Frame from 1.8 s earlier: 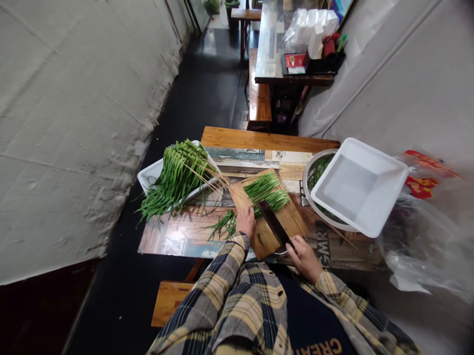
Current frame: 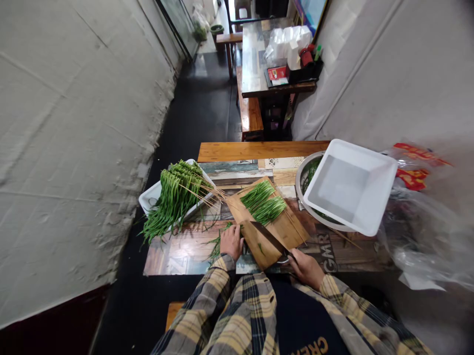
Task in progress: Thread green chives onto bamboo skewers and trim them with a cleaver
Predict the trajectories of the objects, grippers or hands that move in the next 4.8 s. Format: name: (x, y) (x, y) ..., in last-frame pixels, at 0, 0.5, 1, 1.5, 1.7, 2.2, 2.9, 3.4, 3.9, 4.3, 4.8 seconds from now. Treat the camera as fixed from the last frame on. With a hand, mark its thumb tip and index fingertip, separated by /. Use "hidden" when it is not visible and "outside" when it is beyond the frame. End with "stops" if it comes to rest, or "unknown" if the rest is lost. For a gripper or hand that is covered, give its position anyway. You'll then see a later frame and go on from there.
dark steel cleaver: (271, 239) (300, 237) (302, 231) (294, 232) (287, 231) (274, 236) (267, 237) (295, 239) (322, 252) (325, 250) (328, 255)
bunch of skewered chives: (270, 210) (274, 204) (273, 206) (265, 191) (259, 195) stops
bunch of skewered chives: hidden hidden hidden hidden hidden (162, 190) (140, 200) (243, 202) (278, 198) stops
left hand: (242, 238)/(240, 227) (275, 208)/(274, 201) (274, 209)/(273, 203) (261, 193)/(261, 184) (239, 197)/(238, 191) (174, 197)/(155, 188) (157, 200)/(135, 192) (248, 211)/(240, 193) (282, 209)/(276, 200) (286, 206)/(276, 199) (288, 205)/(277, 198)
right hand: (290, 258)/(287, 257) (316, 261)/(310, 256) (318, 257)/(312, 249) (311, 256)/(305, 250) (303, 256)/(298, 250) (286, 261)/(284, 256) (279, 261)/(277, 256) (308, 263)/(303, 261) (336, 278)/(331, 278) (339, 275)/(333, 275) (343, 282)/(337, 282)

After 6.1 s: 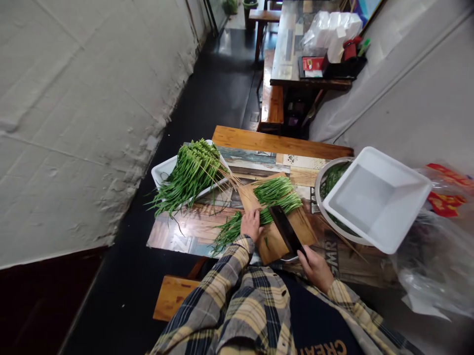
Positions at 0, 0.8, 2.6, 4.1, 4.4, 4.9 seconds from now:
dark steel cleaver: (286, 230) (276, 227) (276, 243) stops
bunch of skewered chives: (282, 205) (283, 205) (284, 205) (285, 208) (282, 186) (274, 189)
bunch of loose chive tips: (229, 232) (229, 232) (239, 226) (230, 228) stops
left hand: (263, 228)/(260, 211) (259, 223)/(259, 213) (236, 217)/(237, 207) (231, 214)/(230, 206) (232, 213)/(232, 205) (226, 222)/(226, 212)
right hand: (299, 253)/(296, 252) (286, 245)/(286, 246) (295, 264)/(290, 250) (311, 219)/(307, 221) (302, 223)/(299, 226) (295, 195)/(293, 196)

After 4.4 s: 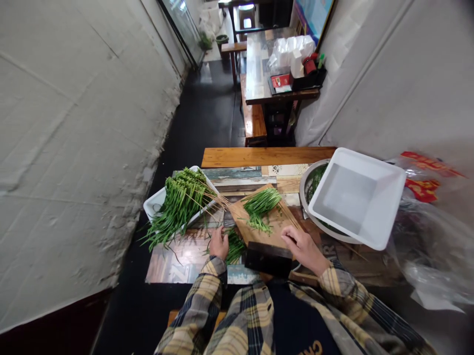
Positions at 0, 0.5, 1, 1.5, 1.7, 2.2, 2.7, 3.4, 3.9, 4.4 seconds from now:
dark steel cleaver: (270, 259) (270, 259) (270, 259) (266, 264) (262, 265) hidden hidden (276, 258) stops
bunch of skewered chives: hidden hidden hidden hidden (172, 203) (173, 196) (165, 206) (250, 221) (270, 222) (274, 226)
left hand: (226, 235)/(225, 227) (221, 244)/(220, 235) (215, 244)/(218, 242) (189, 228)/(190, 228) (181, 211)/(172, 203) (182, 204)/(170, 193) (181, 214)/(162, 201) (245, 233)/(241, 217) (262, 235)/(263, 215) (268, 241)/(270, 218)
right hand: (285, 237)/(283, 240) (283, 206)/(282, 208) (287, 220)/(285, 217) (282, 272)/(278, 268) (276, 270)/(272, 266) (208, 226)/(206, 218) (186, 232)/(178, 230) (281, 243)/(275, 241) (298, 248)/(292, 249) (299, 251)/(295, 254)

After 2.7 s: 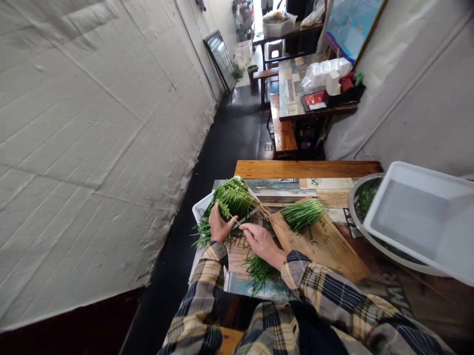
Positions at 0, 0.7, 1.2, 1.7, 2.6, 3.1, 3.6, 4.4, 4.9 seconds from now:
dark steel cleaver: hidden (333, 274) (333, 274) (333, 274) (333, 274) (333, 274) (330, 278) (339, 265) (327, 259)
bunch of skewered chives: (226, 206) (308, 229) (326, 233) (326, 238) (329, 230) (322, 237) stops
left hand: (235, 215)/(221, 202) (300, 241)/(296, 223) (314, 245)/(314, 225) (319, 253)/(319, 229) (324, 246)/(321, 226) (299, 249)/(289, 236) (317, 258)/(308, 235) (306, 254)/(305, 240) (302, 249)/(304, 242)
right hand: (247, 232)/(239, 229) (346, 255)/(337, 253) (362, 264)/(352, 265) (358, 269)/(353, 273) (362, 256)/(356, 258) (368, 268)/(361, 265) (357, 305)/(345, 289) (357, 299)/(347, 282) (342, 287)/(334, 274)

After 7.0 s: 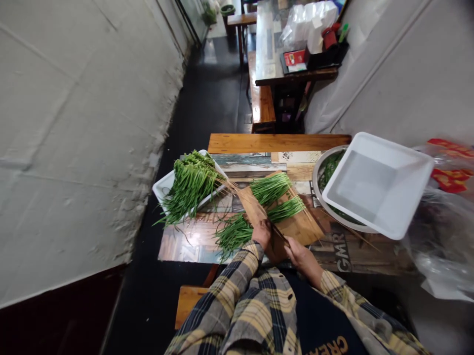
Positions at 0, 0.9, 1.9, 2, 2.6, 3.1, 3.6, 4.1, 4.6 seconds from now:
dark steel cleaver: (277, 233) (278, 241) (268, 246) (269, 247) (267, 247) (268, 245) (267, 245) (270, 246) (284, 251)
bunch of skewered chives: hidden hidden (181, 187) (182, 186) (184, 177) (192, 177) (188, 176) (196, 184) (281, 185)
bunch of loose chive tips: (234, 235) (229, 231) (214, 223) stops
left hand: (272, 231)/(270, 225) (247, 241)/(237, 218) (199, 203)/(197, 198) (193, 194)/(187, 189) (195, 189)/(186, 180) (204, 189)/(188, 174) (200, 187)/(186, 177) (209, 197)/(191, 176) (278, 199)/(272, 181)
right hand: (286, 249)/(280, 239) (297, 269)/(290, 256) (293, 266)/(283, 254) (293, 267)/(282, 254) (291, 268)/(281, 253) (293, 267)/(282, 250) (293, 267)/(283, 250) (296, 268)/(287, 254) (313, 277)/(303, 261)

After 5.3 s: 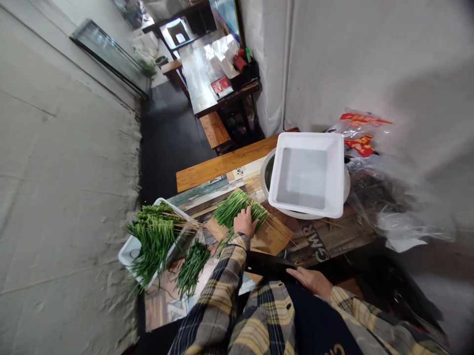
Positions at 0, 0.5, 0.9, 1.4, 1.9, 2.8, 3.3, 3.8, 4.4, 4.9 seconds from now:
dark steel cleaver: (270, 266) (267, 262) (264, 257) (254, 255) (241, 256) (240, 257) (237, 269) (250, 262) (247, 274) (244, 268)
bunch of skewered chives: (252, 212) (244, 225) stops
left hand: (258, 220)/(250, 207) (225, 225)/(219, 216) (242, 250)/(225, 232) (233, 248)/(233, 240) (228, 244)/(232, 243) unknown

